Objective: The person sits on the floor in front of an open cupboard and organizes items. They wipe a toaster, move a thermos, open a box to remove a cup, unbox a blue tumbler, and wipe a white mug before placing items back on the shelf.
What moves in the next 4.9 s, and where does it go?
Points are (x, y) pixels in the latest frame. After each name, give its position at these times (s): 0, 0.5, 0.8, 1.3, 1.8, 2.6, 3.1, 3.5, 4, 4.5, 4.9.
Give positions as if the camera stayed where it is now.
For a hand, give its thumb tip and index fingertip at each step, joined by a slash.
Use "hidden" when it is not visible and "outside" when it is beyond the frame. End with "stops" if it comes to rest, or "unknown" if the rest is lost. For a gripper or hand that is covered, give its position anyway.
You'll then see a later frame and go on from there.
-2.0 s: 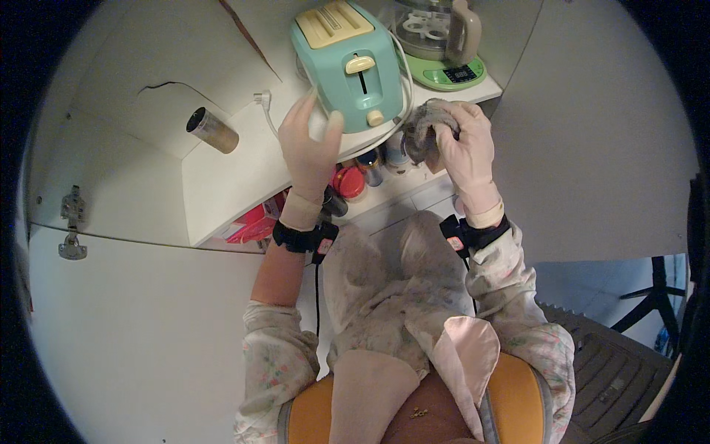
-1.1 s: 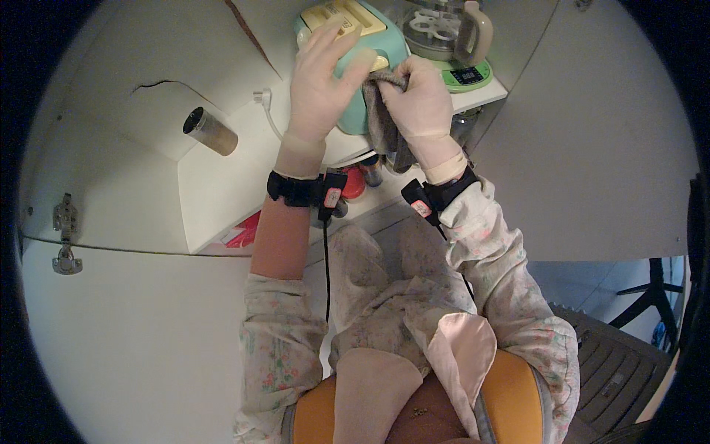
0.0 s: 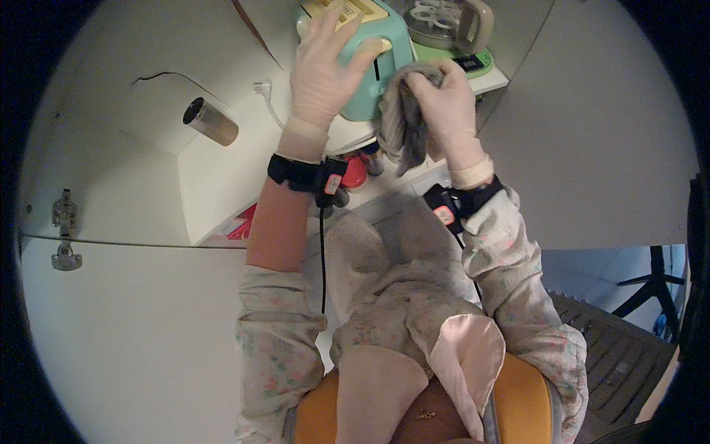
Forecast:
grey cleaning cloth: (403, 117) (384, 104) (386, 104) (449, 171) (432, 161) (437, 179) (437, 182) (420, 153) (423, 142) (459, 137) (406, 202)
white power cord with plug: (270, 107) (270, 107) (270, 107) (272, 109) (250, 12) outside (301, 0) (322, 72) stops
left hand: (373, 47)/(360, 13) (366, 42)/(358, 12) (372, 41)/(361, 11) (294, 125)/(276, 138) (257, 61)/(246, 69) (297, 44)/(296, 27) (293, 34)/(289, 17) (307, 55)/(300, 49) (309, 44)/(321, 40) (305, 36)/(321, 26) (373, 212)/(350, 174)
right hand: (409, 77)/(418, 71) (392, 96)/(394, 89) (387, 94)/(390, 86) (455, 153)/(457, 144) (446, 154)/(447, 146) (445, 167)/(446, 158) (447, 174)/(446, 165) (427, 136)/(426, 122) (429, 112)/(429, 96) (479, 120)/(483, 105) (407, 196)/(400, 180)

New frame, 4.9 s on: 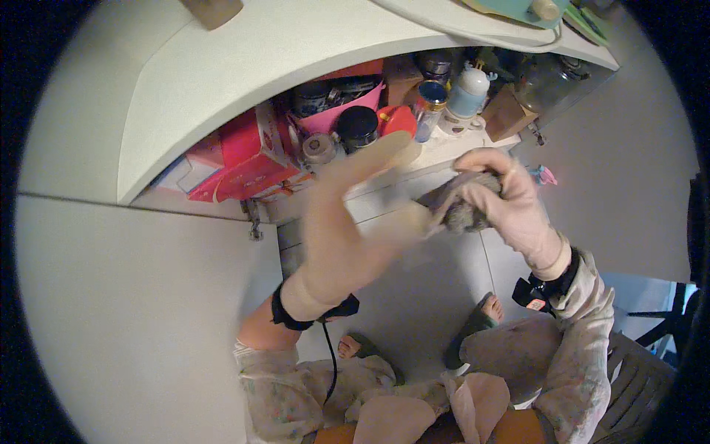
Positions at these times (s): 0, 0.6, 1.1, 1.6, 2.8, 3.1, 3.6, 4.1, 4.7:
grey cleaning cloth: (460, 203) (391, 217) (393, 224) (394, 234) (413, 302) (396, 302) (383, 300) (393, 298) (391, 297)
pink spray bottle: (539, 175) (539, 175) (539, 175) (536, 188) (498, 271) (466, 269) (453, 229) outside outside
left hand: (416, 216)/(387, 131) (381, 239)/(370, 213) (372, 226)/(371, 205) (379, 231)/(369, 222) (456, 306)/(475, 219) (440, 302)/(458, 232) (423, 311)/(446, 217) (415, 291)/(445, 200) (421, 301)/(448, 215)
right hand: (464, 193)/(457, 166) (401, 199)/(393, 178) (416, 216)/(411, 202) (531, 191)/(555, 183) (521, 198)/(510, 158) (481, 225)/(477, 87) (455, 306)/(421, 182) unknown

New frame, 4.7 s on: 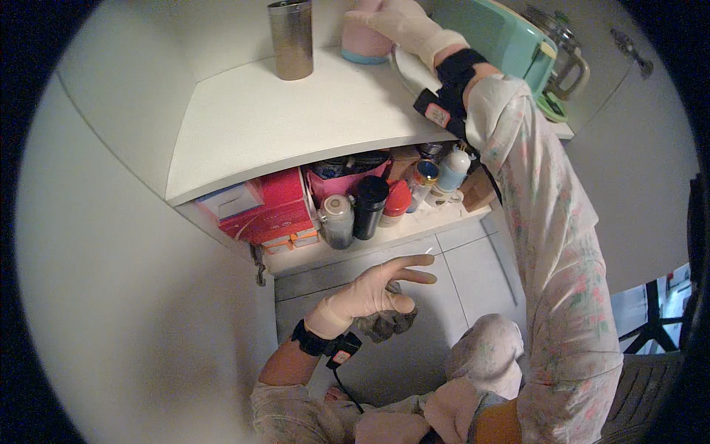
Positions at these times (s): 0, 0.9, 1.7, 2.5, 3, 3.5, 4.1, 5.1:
grey cleaning cloth: (387, 320) (393, 311) (413, 314) (414, 315) (415, 313) (416, 308) (439, 314) (362, 314)
pink spray bottle: (366, 31) (334, 37) stops
large green transparent water jug: (524, 163) (524, 163) (529, 159) (522, 159) (529, 164) (530, 212) (488, 241) (271, 83)
left hand: (413, 315)/(430, 259) (415, 288)/(418, 272) (420, 296)/(420, 290) (423, 297)/(422, 291) (422, 296)/(421, 290) (420, 294)/(419, 276) (461, 301)/(441, 250) (398, 285)/(348, 219)
right hand: (352, 15)/outside (425, 210)/(414, 185) (500, 158)/(536, 161) (496, 154)/(528, 150) (500, 169)/(524, 154) (540, 219)/(514, 197) (501, 258)/(472, 224) (289, 120)/(308, 34)

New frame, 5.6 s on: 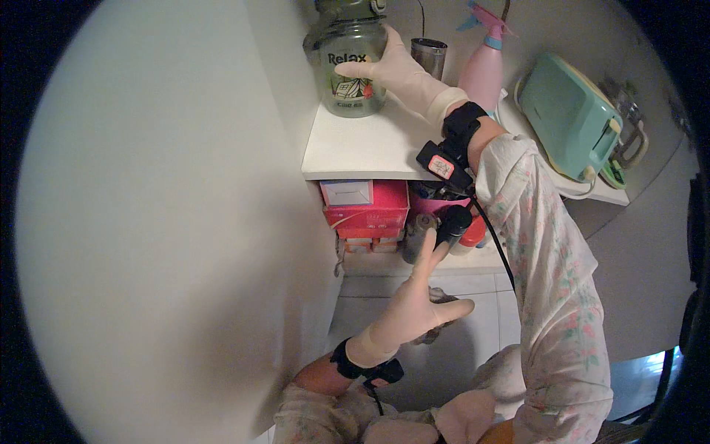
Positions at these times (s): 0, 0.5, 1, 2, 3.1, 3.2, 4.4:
grey cleaning cloth: (435, 316) (431, 323) (435, 339) (438, 352) (439, 366) stops
large green transparent water jug: (352, 58) (352, 48) (338, 54) stops
brown cardboard box: (552, 235) (552, 235) (552, 235) (549, 228) (534, 276) (534, 276) (517, 293)
left hand: (467, 308)/(427, 227) (467, 304)/(433, 232) (466, 315)/(458, 275) (438, 341)/(431, 323) (477, 326)/(486, 285) (492, 320)/(490, 272) (498, 331)/(486, 263)
right hand: (337, 73)/(376, 29) (359, 61)/(386, 48) (428, 298)/(410, 262) (543, 229)/(568, 218) (564, 264)/(550, 243) (563, 265)/(549, 245) (524, 306)/(523, 261)

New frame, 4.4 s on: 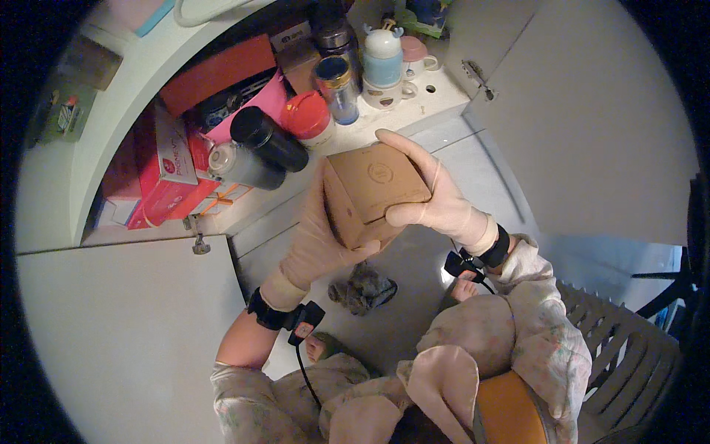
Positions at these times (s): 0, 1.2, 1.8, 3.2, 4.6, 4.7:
brown cardboard box: (374, 194) (333, 229) (347, 244) (345, 214) (351, 216) (351, 214)
left hand: (379, 253)/(325, 161) (372, 258)/(336, 182) (358, 282)/(345, 198) (355, 260)/(330, 170) (352, 256)/(338, 165) (354, 252)/(339, 163)
right hand: (390, 215)/(381, 135) (377, 218)/(365, 163) (409, 128)/(392, 135) (398, 196)/(384, 189) (423, 255)/(388, 140) (412, 253)/(388, 137)

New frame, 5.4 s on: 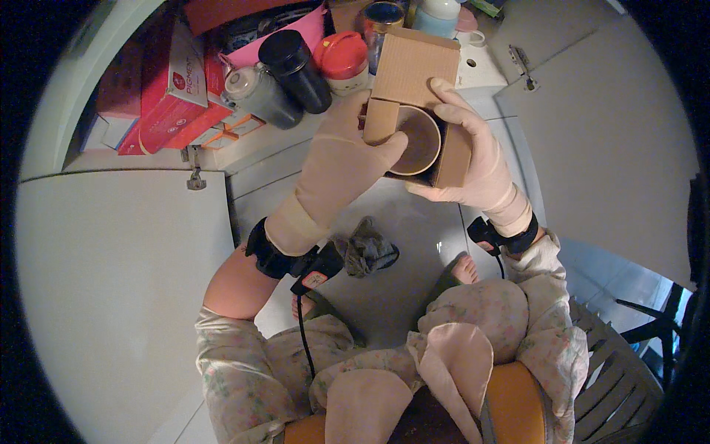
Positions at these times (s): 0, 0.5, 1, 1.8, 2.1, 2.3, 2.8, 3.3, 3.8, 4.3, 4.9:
brown cardboard box: (415, 139) (423, 140) (423, 137) (375, 188) (370, 201) (369, 199) (363, 196) (358, 194) (362, 189) (364, 187) (394, 165)
beige cup: (415, 141) (423, 143) (433, 138) (405, 164) (407, 155) (414, 138) (431, 117) (437, 106) (434, 106) (426, 116) (410, 143)
left hand: (401, 136)/(386, 99) (369, 114)/(378, 112) (399, 183)/(376, 70) (379, 195)/(379, 129) (382, 186)/(384, 142) (380, 178)/(386, 142) (368, 179)/(369, 141) (361, 178)/(362, 137) (363, 181)/(364, 129) (365, 184)/(367, 125) (381, 203)/(368, 113)
right hand: (414, 186)/(437, 107) (423, 188)/(474, 115) (425, 189)/(472, 114) (430, 183)/(424, 169) (430, 176)/(431, 167) (448, 140)/(448, 135) (487, 103)/(476, 97) (502, 99)/(491, 93) (499, 98)/(489, 93) (486, 106)/(477, 101) (445, 167)/(438, 155)

